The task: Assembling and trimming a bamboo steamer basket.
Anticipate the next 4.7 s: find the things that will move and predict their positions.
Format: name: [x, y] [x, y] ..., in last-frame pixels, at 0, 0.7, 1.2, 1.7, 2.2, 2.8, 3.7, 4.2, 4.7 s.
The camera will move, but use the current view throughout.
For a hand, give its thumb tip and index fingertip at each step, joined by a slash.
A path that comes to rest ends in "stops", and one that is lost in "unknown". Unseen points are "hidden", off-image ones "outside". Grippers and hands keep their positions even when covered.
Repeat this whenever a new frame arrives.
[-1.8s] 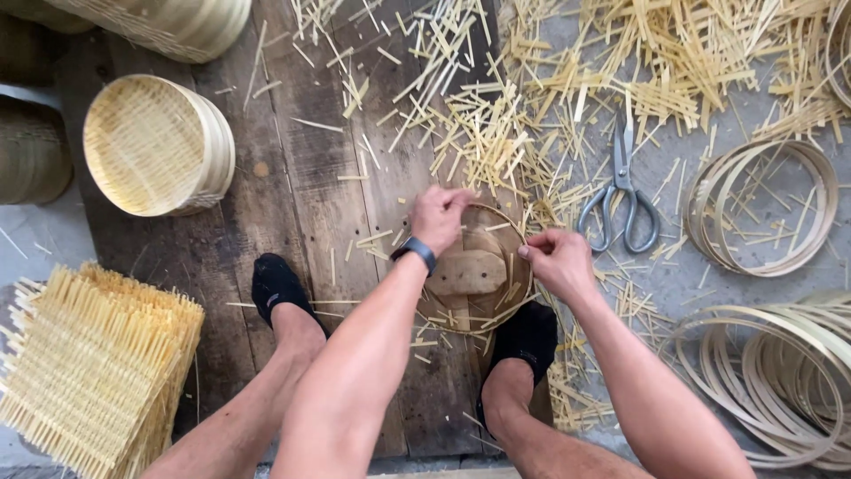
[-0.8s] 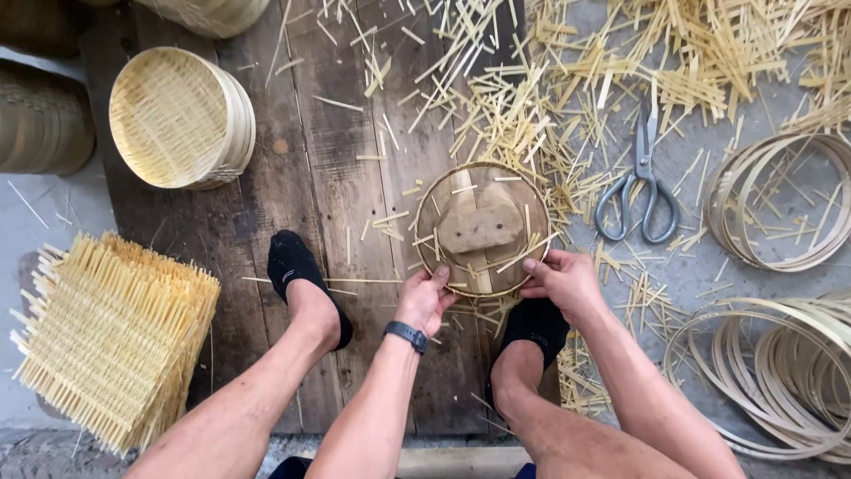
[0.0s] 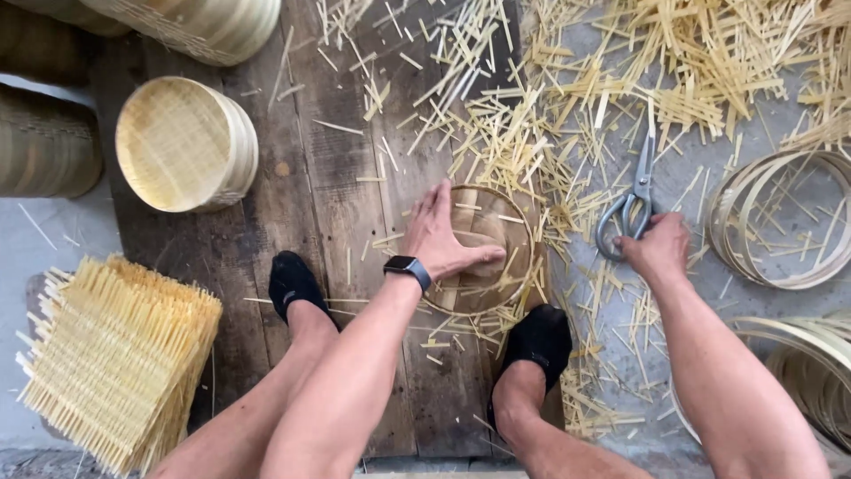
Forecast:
large metal scissors: [640, 190] [555, 228] [559, 219] [630, 193] stops
round wooden mold with handle: [475, 250] [486, 266] [484, 263] [489, 270] [483, 274] [477, 266] [622, 261] [625, 263] [627, 253]
round woven bamboo basket: [472, 250] [483, 269] [482, 263] [491, 268] [486, 273] [474, 268] [354, 183] [115, 156] [114, 158]
left hand: [500, 250]/[440, 171] [503, 298]/[491, 235] [497, 301]/[491, 238] [507, 206]/[503, 198] [504, 202]/[501, 204] [425, 222]/[431, 226] [374, 245]/[390, 225] [211, 188]/[214, 175] [211, 198]/[218, 177]
right hand: [620, 235]/[658, 219] [572, 250]/[605, 219] [594, 231]/[610, 224] [570, 245]/[583, 229] [531, 242]/[543, 232] [462, 299]/[475, 250] [603, 260]/[653, 248] [609, 260]/[659, 253] [613, 252]/[659, 247]

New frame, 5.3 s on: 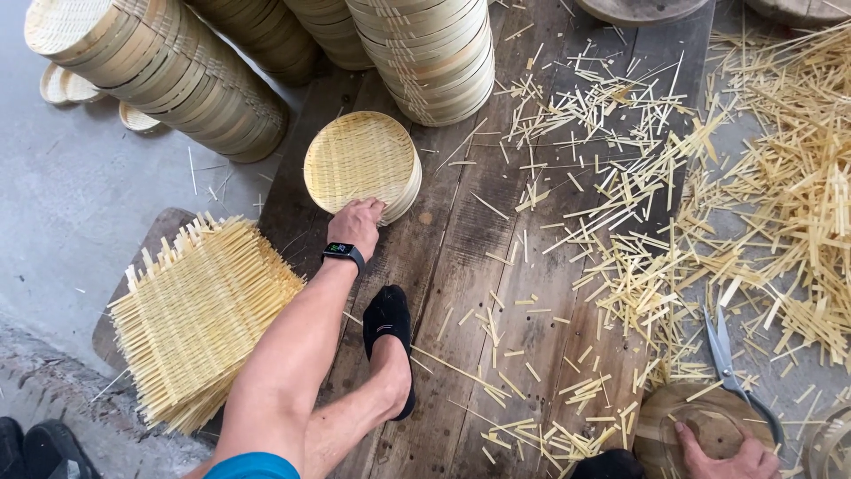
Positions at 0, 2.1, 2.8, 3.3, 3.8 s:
round wooden mold with handle: [705, 434] [570, 346] [569, 344] hidden hidden
round woven bamboo basket: [359, 162] [387, 167] stops
woven bamboo mat: [199, 314] hidden hidden [561, 356] [561, 348]
right hand: [680, 430]/[731, 441] [609, 407]/[600, 399] [640, 411]/[629, 402] [641, 383]/[648, 366] [623, 375]/[634, 364]

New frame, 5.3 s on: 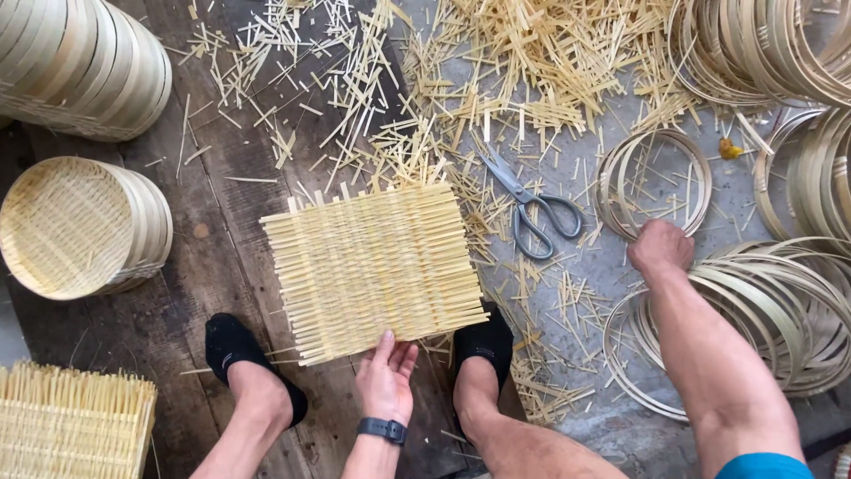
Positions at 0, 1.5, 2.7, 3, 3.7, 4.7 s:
woven bamboo mat: [374, 271] [360, 288] [360, 288] [360, 288] [362, 292] [361, 274]
thin bamboo hoop: [654, 186] [381, 270] [383, 274] [390, 278] [386, 289] [381, 280]
left hand: [387, 335]/[385, 338] [253, 285]/[270, 306] [317, 301]/[310, 297] [326, 302]/[318, 302] [324, 303]/[315, 296] [345, 231]/[351, 225]
right hand: [644, 246]/[642, 241] [424, 197]/[439, 232] [429, 259]/[432, 246] [434, 260]/[438, 248] [417, 273]/[425, 244] [366, 259]/[352, 226]

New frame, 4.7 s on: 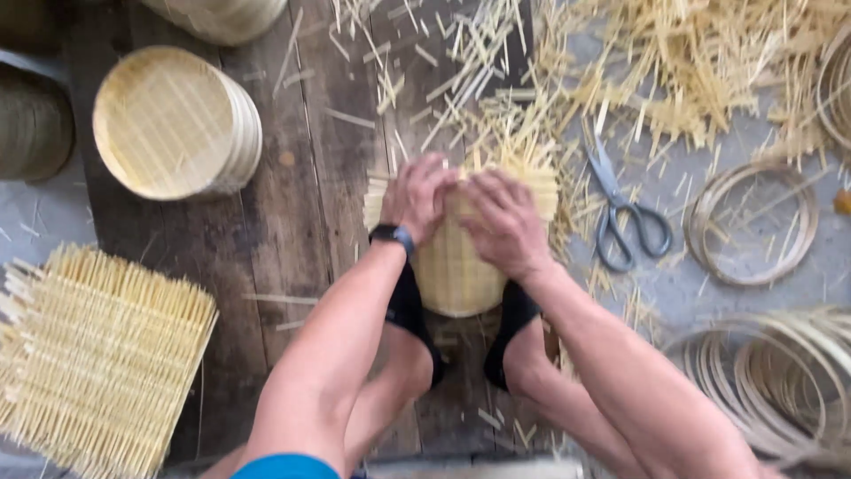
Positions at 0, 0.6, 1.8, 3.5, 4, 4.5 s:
large metal scissors: [617, 204] [617, 204] [617, 204] [574, 229] [565, 228] [585, 212]
round wooden mold with handle: hidden hidden [475, 192] [612, 228] stops
woven bamboo mat: [460, 237] [461, 251] [483, 185] [610, 232] stops
thin bamboo hoop: [460, 245] [461, 255] [485, 205] [612, 228] stops
left hand: [447, 187]/[452, 182] [455, 178]/[444, 192] [463, 248]/[465, 231] unknown
right hand: [465, 222]/[465, 184] [485, 184]/[491, 189] [654, 268]/[659, 265] [599, 246]/[608, 240] [588, 249]/[596, 244] [584, 245]/[613, 224]

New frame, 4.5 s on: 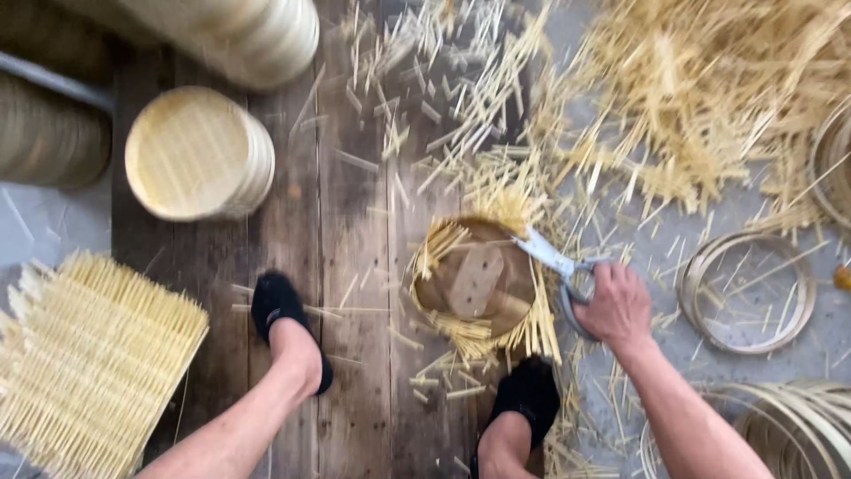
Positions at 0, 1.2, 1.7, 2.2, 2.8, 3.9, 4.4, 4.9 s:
large metal scissors: [565, 269] [542, 277] [536, 271] [542, 270] [534, 276] [546, 278] [540, 279] [527, 274]
round wooden mold with handle: [475, 281] [468, 308] [467, 310] [461, 300] stops
woven bamboo mat: [476, 283] [468, 307] [467, 310] [461, 302] [459, 302] [459, 300] [460, 303] [461, 307]
thin bamboo hoop: [475, 281] [467, 305] stops
left hand: outside/[337, 360] [462, 331]/[457, 272] [445, 331]/[467, 280] [486, 332]/[444, 242] [498, 324]/[481, 270] [465, 326]/[449, 265] [453, 333]/[470, 276] [496, 329]/[476, 295]
right hand: [567, 300]/[595, 281] [554, 293]/[584, 285] [551, 284]/[578, 277] [547, 293]/[582, 267] [543, 290]/[575, 274] [570, 295]/[583, 285] [543, 298]/[573, 271] [549, 294]/[571, 272]

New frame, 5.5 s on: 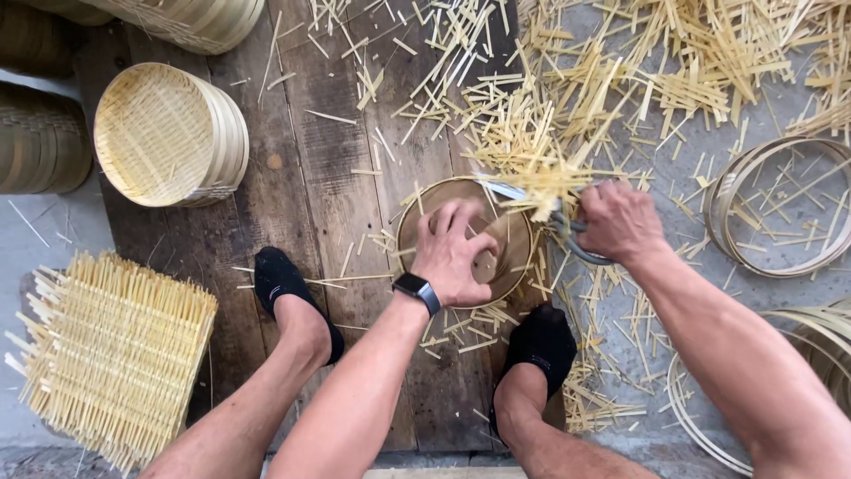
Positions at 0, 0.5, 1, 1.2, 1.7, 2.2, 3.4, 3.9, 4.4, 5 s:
large metal scissors: [548, 206] [554, 205] [582, 179] [647, 158] [644, 165] stops
round wooden mold with handle: [465, 241] [461, 242] [463, 247] [464, 245] [481, 252] [480, 249] [499, 239] [518, 270] [574, 281] [564, 286]
woven bamboo mat: [465, 241] [461, 242] [463, 247] [464, 245] [481, 251] [480, 247] [486, 216] [466, 238] [422, 230] [400, 203]
thin bamboo hoop: [465, 241] [461, 242] [463, 247] [464, 245] [481, 251] [480, 247] [486, 216] [466, 238] [422, 230] [400, 203]
left hand: [483, 290]/[492, 251] [474, 293]/[476, 272] [478, 288]/[488, 277] [432, 186]/[417, 175] [485, 180]/[482, 179] [417, 233]/[410, 227] [448, 272]/[439, 245] [417, 229]/[440, 231] [492, 279]/[472, 240] [418, 262]/[425, 255]
right hand: [581, 214]/[599, 206] [587, 219]/[601, 216] [604, 205]/[613, 215] [623, 196]/[678, 174] [536, 237]/[542, 238] [540, 263]/[547, 253] [530, 251]/[537, 237] [549, 271]/[536, 248] [634, 307]/[594, 255] [610, 279]/[573, 271]

